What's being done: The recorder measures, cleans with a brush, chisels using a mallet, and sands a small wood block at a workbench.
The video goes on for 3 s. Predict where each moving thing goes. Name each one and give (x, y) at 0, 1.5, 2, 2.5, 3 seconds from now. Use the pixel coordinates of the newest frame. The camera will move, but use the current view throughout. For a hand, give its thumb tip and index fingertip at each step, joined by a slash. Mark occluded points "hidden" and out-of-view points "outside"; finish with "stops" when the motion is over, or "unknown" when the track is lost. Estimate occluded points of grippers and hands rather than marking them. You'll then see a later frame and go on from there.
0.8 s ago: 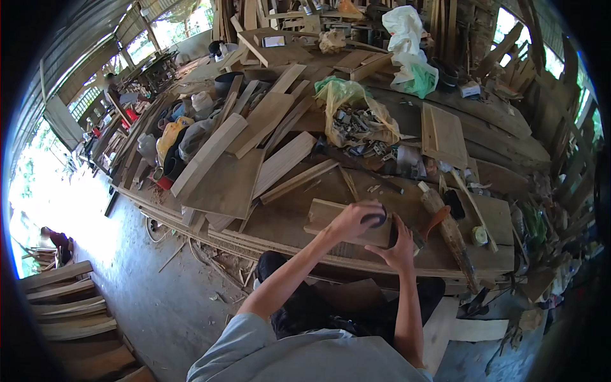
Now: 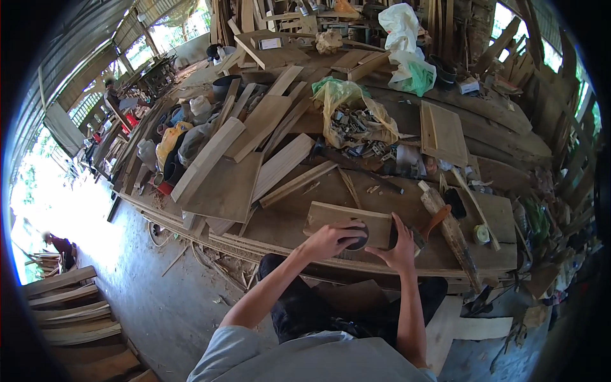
dark round sanding pad: (355, 236) (319, 212) (370, 232) (377, 218) (386, 237)
left hand: (353, 235)/(360, 228) (324, 216)/(329, 209) (374, 234)/(381, 225) (382, 228)/(389, 220) (385, 234)/(393, 227)

